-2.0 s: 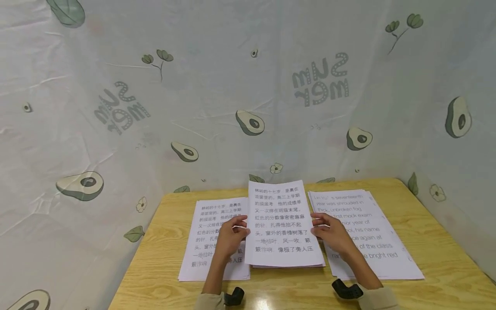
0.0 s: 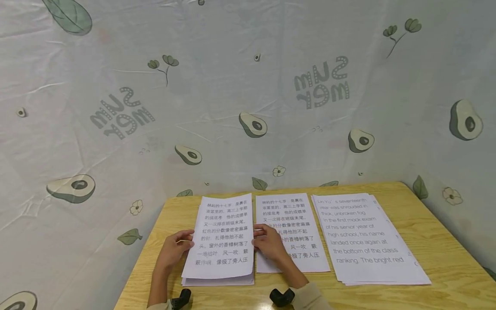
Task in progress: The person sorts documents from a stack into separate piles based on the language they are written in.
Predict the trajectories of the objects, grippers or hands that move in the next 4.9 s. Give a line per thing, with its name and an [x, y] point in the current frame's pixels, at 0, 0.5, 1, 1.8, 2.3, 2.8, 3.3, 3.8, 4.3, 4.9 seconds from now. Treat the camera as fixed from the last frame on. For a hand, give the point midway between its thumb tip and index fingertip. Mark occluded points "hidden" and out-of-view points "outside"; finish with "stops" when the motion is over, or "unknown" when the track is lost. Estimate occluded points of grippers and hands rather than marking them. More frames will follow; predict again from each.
left hand: [198, 238] [198, 239] [195, 237] [231, 226] [253, 224] [263, 223] [262, 223] [262, 226] [264, 229] [266, 227]
right hand: [257, 234] [255, 235] [259, 232] [287, 228] [310, 225] [322, 222] [324, 224] [323, 227] stops

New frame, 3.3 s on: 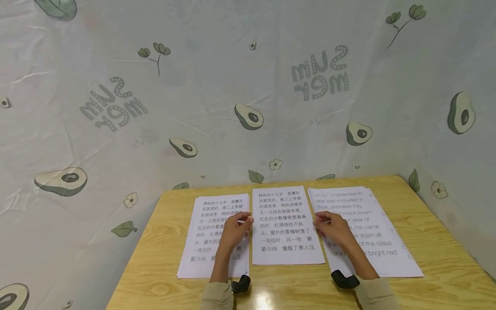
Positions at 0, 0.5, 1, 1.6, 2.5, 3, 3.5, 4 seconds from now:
white sheet with Chinese text: [284, 224] [284, 224] [284, 224] [285, 223] [282, 216] [270, 218] [247, 223] [227, 228]
left hand: [257, 217] [258, 220] [260, 223] [262, 221] [255, 216] [242, 219] [222, 223] [202, 227]
right hand: [319, 218] [318, 221] [316, 222] [316, 220] [316, 217] [304, 218] [282, 222] [261, 227]

